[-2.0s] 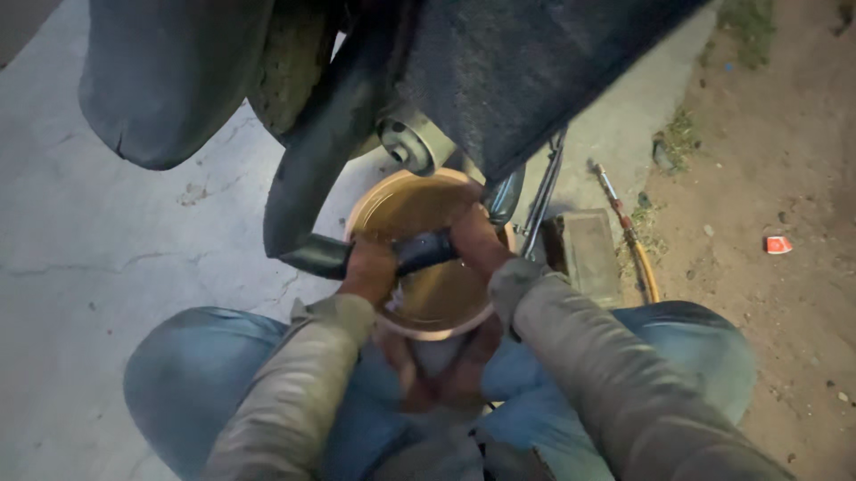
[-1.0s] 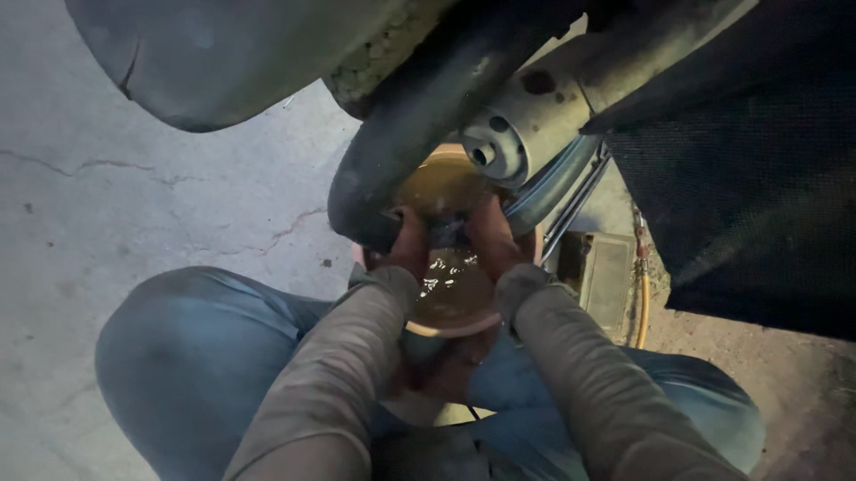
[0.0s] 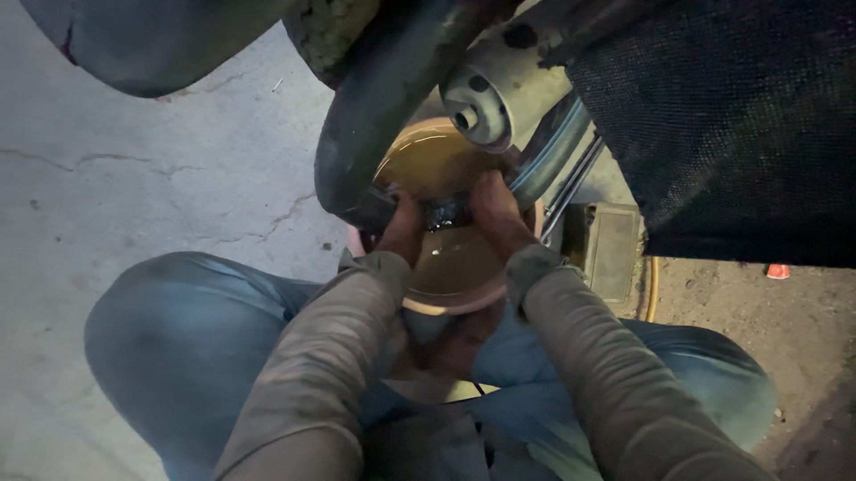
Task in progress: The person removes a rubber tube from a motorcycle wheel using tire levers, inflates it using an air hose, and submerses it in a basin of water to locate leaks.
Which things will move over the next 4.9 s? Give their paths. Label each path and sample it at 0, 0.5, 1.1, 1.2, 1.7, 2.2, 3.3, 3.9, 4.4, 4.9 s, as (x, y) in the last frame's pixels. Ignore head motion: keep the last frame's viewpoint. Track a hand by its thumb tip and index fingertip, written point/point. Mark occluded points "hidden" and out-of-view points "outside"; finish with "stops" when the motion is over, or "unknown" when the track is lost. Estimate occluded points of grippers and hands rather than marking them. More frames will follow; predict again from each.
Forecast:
black rubber inner tube with blue stripes: (358, 147) (356, 146) (356, 146) (356, 145) (351, 143) (331, 113) (399, 265) (415, 251) (349, 127) (348, 129)
left hand: (410, 224)/(404, 206) (408, 224)/(402, 208) (400, 226)/(398, 214) (403, 225)/(402, 210) (414, 223)/(411, 199) (415, 242)/(412, 213) (374, 128)/(360, 94) (447, 57)/outside (425, 245)/(402, 207) (407, 205)/(402, 182)
right hand: (476, 192)/(481, 183) (476, 195)/(478, 186) (475, 196)/(476, 181) (476, 195)/(477, 180) (477, 197)/(478, 177) (475, 184)/(476, 170) (506, 129)/(513, 103) (510, 202)/(535, 172) (504, 205)/(510, 201) (513, 212)/(513, 184)

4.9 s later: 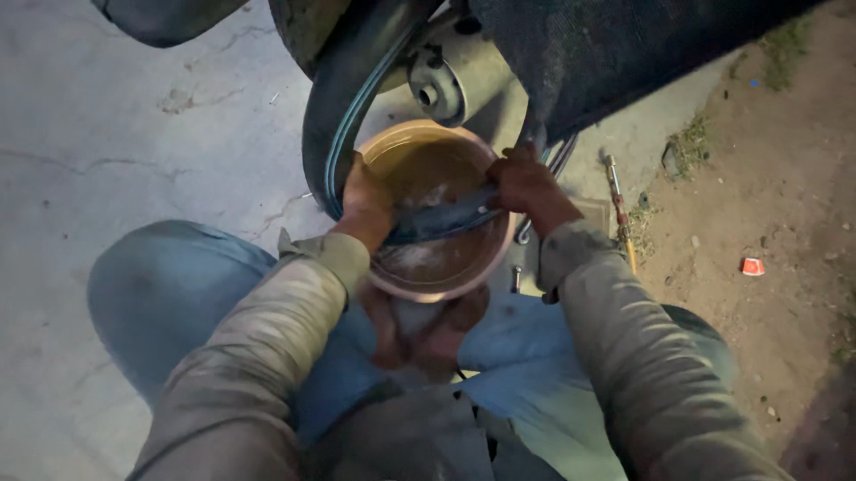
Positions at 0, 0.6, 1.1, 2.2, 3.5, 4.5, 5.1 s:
black rubber inner tube with blue stripes: (332, 134) (346, 142) (363, 136) (347, 120) (402, 241) (332, 115) (348, 125)
left hand: (389, 205)/(384, 185) (395, 199)/(389, 192) (409, 195)/(405, 186) (394, 221)/(390, 200) (420, 21)/outside (399, 181)/(389, 156) (396, 181)/(390, 171)
right hand: (489, 209)/(488, 184) (471, 206)/(473, 182) (462, 187)/(461, 176) (469, 200)/(471, 178) (500, 221)/(503, 216) (483, 217)/(491, 194) (462, 214)/(471, 200)

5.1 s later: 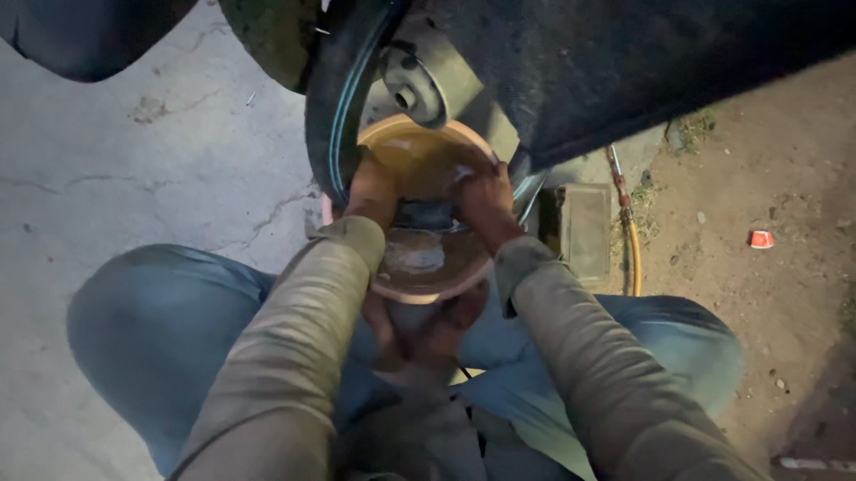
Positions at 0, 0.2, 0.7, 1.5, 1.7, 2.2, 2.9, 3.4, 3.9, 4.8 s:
black rubber inner tube with blue stripes: (334, 120) (341, 127) (345, 131) (311, 116) (298, 114) (257, 131) (317, 152) (366, 159) (374, 159) (299, 123)
left hand: (389, 175)/(382, 165) (397, 172)/(392, 158) (394, 189)/(386, 172) (377, 188)/(372, 174) (375, 223)/(369, 213) (371, 254)/(385, 239) (386, 256)/(373, 238) (392, 249)/(391, 220) (406, 249)/(401, 222) (396, 257)/(386, 243)
right hand: (459, 204)/(467, 189) (457, 190)/(461, 178) (459, 187)/(465, 181) (453, 221)/(467, 204) (445, 233)/(454, 213) (410, 226)/(416, 198) (451, 183)/(451, 159) (427, 148)/(424, 136) (432, 149)/(429, 135) (440, 185)/(442, 162)

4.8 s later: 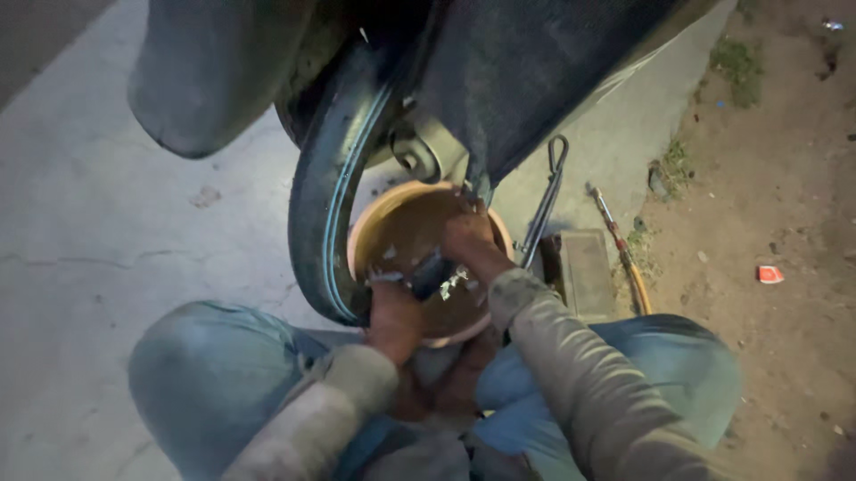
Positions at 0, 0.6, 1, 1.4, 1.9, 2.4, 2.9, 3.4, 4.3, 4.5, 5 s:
black rubber inner tube with blue stripes: (325, 200) (312, 201) (345, 200) (386, 285) (318, 195) (325, 198) (338, 202) (346, 211) (346, 207) (344, 203) (337, 198)
left hand: (411, 312)/(402, 301) (362, 285)/(328, 243) (375, 273)/(350, 201) (409, 124)/(399, 64) (397, 291)/(382, 262) (388, 266)/(378, 259) (399, 272)/(390, 261) (404, 265)/(395, 256) (404, 262)/(397, 245) (403, 271)/(396, 256) (404, 272)/(394, 254)
right hand: (448, 244)/(448, 225) (462, 188)/(465, 178) (478, 197)/(482, 189) (503, 241)/(511, 224) (482, 250)/(480, 239) (476, 255)/(479, 234) (454, 235)/(451, 217) (457, 236)/(455, 220) (459, 240)/(463, 233) (459, 236)/(463, 223) (459, 245)/(466, 233)

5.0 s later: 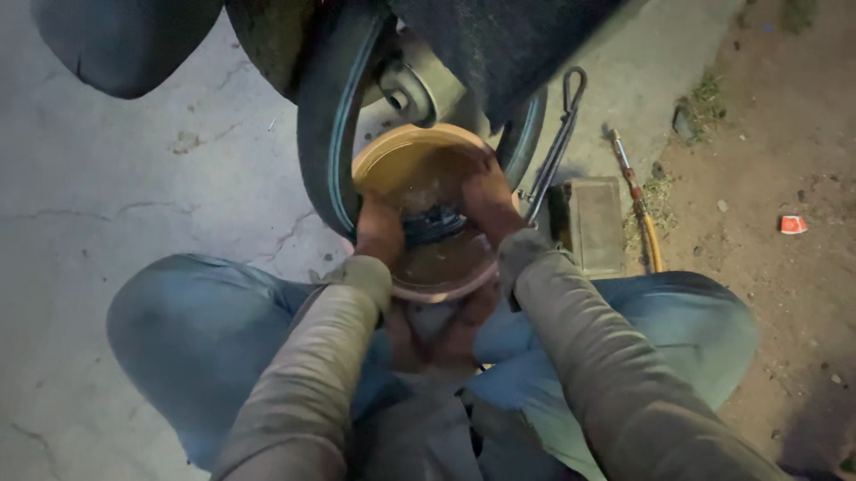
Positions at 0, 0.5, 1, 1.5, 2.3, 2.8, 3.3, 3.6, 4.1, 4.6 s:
black rubber inner tube with blue stripes: (328, 140) (303, 135) (276, 150) (331, 163) (395, 159) (400, 158) (336, 154) (284, 147) (257, 153) (290, 149)
left hand: (403, 221)/(392, 202) (413, 241)/(429, 218) (377, 259)/(370, 248) (375, 269)/(382, 238) (436, 256)/(419, 232) (435, 253)/(417, 230) (423, 253)/(407, 228) (411, 262)/(403, 244) (389, 255)/(379, 209) (403, 250)/(393, 217)
right hand: (461, 192)/(469, 179) (465, 209)/(469, 188) (419, 201)/(414, 193) (442, 161)/(440, 145) (424, 142)/(419, 138) (444, 160)/(438, 148) (494, 155)/(494, 139) (550, 180)/(550, 158) (512, 195)/(516, 194) (516, 136)/(522, 133)

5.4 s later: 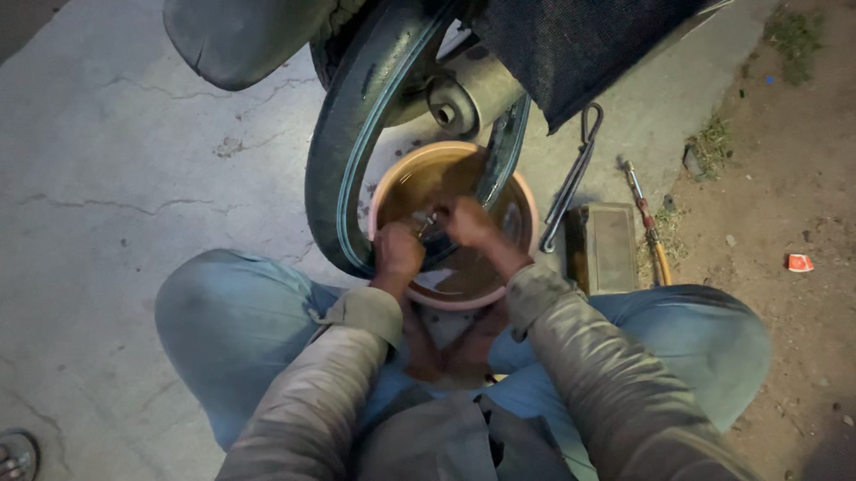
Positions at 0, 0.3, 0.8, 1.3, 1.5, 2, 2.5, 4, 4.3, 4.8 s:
black rubber inner tube with blue stripes: (338, 160) (337, 163) (339, 166) (339, 165) (340, 164) (343, 167) (346, 168) (343, 169) (341, 166) (321, 132)
small metal pliers: (432, 219) (433, 220) (430, 219) (427, 221) (431, 219) (433, 219) (438, 217) (437, 214) (439, 201) (486, 167)
left hand: (416, 238)/(421, 230) (415, 239)/(421, 232) (416, 237)/(418, 227) (428, 226)/(418, 233) (432, 227)/(419, 236) (423, 234)/(422, 233) (424, 239)/(421, 239) (424, 233)/(424, 228) (424, 221)/(421, 218) (422, 232)/(416, 223)
right hand: (433, 213)/(428, 207) (431, 215)/(427, 210) (426, 217)/(426, 208) (424, 217)/(424, 213) (424, 218)/(427, 210) (431, 218)/(438, 213) (436, 211)/(438, 208) (437, 207)/(438, 206) (441, 194)/(443, 196) (491, 164)/(489, 171)

